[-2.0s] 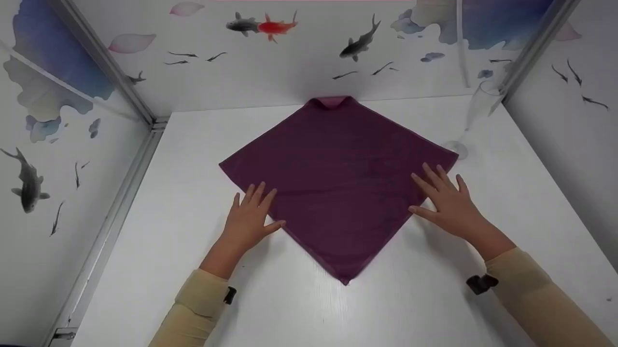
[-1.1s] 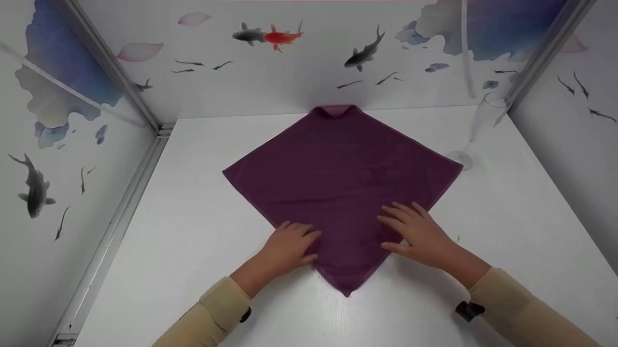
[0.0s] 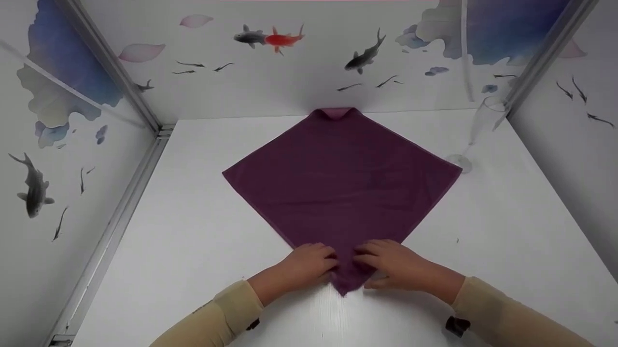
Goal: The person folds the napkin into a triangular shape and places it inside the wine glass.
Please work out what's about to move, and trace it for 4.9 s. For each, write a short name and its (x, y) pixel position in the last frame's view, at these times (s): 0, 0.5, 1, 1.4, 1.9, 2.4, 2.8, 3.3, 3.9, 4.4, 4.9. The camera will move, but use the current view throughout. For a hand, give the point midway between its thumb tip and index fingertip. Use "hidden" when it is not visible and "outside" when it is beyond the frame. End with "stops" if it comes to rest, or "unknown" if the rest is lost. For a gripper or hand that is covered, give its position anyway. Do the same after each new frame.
purple cloth napkin: (341, 188) (341, 189) (341, 192) (342, 194) (343, 197) (343, 200) (343, 199) (343, 196) (344, 206) stops
left hand: (340, 269) (342, 265) (344, 262) (341, 256) (336, 256) (335, 254) (341, 239) (317, 238) (313, 245) (319, 217) (325, 192)
right hand: (362, 272) (368, 269) (379, 264) (378, 261) (379, 260) (375, 264) (380, 249) (382, 233) (385, 241) (378, 208) (369, 184)

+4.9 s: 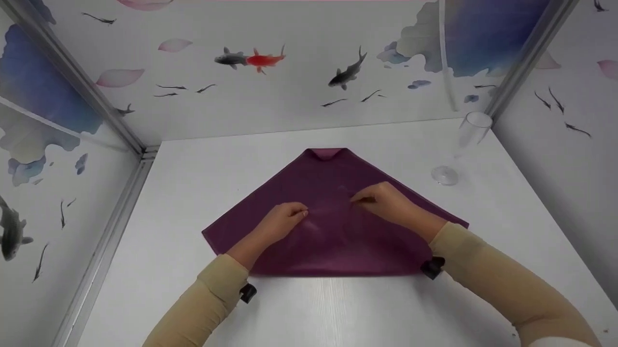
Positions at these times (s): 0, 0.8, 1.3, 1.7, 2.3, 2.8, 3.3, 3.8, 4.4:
purple cloth napkin: (334, 224) (330, 214) (330, 211) (331, 210) (331, 207) (330, 202) (331, 199) stops
left hand: (314, 215) (311, 188) (309, 179) (310, 178) (312, 172) (311, 165) (310, 161) stops
right hand: (358, 205) (347, 169) (344, 164) (345, 167) (342, 161) (342, 151) (342, 145) (341, 139) (345, 144)

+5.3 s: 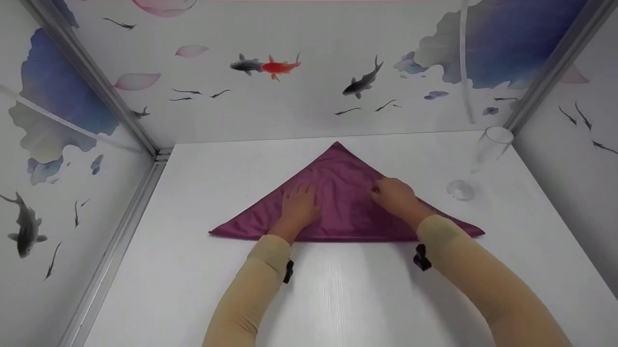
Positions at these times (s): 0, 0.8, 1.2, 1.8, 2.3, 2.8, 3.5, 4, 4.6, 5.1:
left hand: (322, 194) (297, 223) (277, 222) (271, 226) (271, 226) (263, 224) (228, 226) (226, 219) (231, 205) (232, 196)
right hand: (376, 196) (395, 228) (410, 230) (411, 230) (411, 229) (411, 228) (411, 231) (411, 230) (408, 229) (405, 226)

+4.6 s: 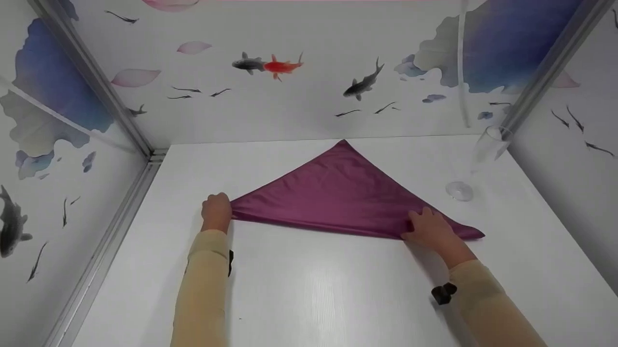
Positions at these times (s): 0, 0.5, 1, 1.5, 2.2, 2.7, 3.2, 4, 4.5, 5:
right hand: (410, 229) (407, 226) (407, 226) (411, 224) (434, 239) (437, 240) (438, 238) (437, 241) (432, 246) (424, 252)

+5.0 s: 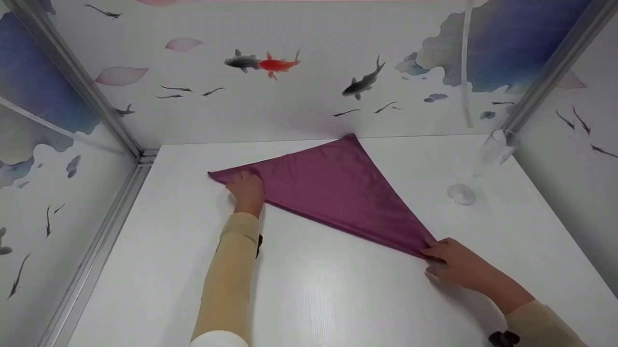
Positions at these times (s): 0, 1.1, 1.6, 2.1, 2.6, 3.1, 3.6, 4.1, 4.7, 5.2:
purple cloth napkin: (336, 190) (330, 190) (327, 189) (325, 191) (323, 191) (323, 191) (321, 190) (320, 191) (321, 193) (323, 195)
left hand: (261, 186) (261, 182) (270, 190) (267, 184) (267, 185) (271, 184) (273, 187) (273, 187) (291, 202) (308, 217)
right hand: (426, 260) (409, 273) (403, 276) (395, 282) (387, 285) (391, 281) (387, 283) (382, 287) stops

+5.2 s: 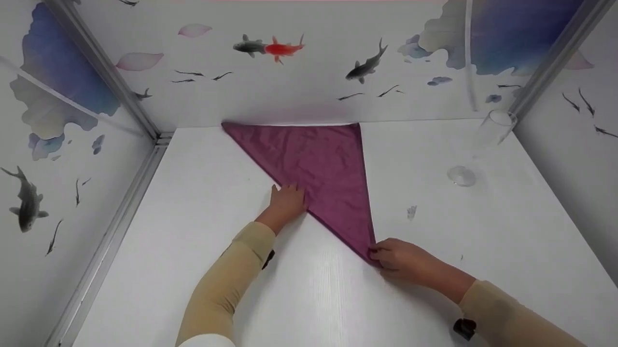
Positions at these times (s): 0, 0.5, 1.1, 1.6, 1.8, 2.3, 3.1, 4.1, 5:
purple cloth napkin: (323, 173) (323, 173) (324, 174) (324, 174) (324, 174) (324, 173) (320, 179) (318, 184) (317, 185)
left hand: (310, 194) (321, 213) (340, 236) (358, 254) (363, 261) (362, 260) (363, 263) (335, 258) (334, 272)
right hand: (379, 262) (378, 262) (378, 261) (378, 261) (378, 262) (377, 262) (366, 267) (366, 226) (357, 196)

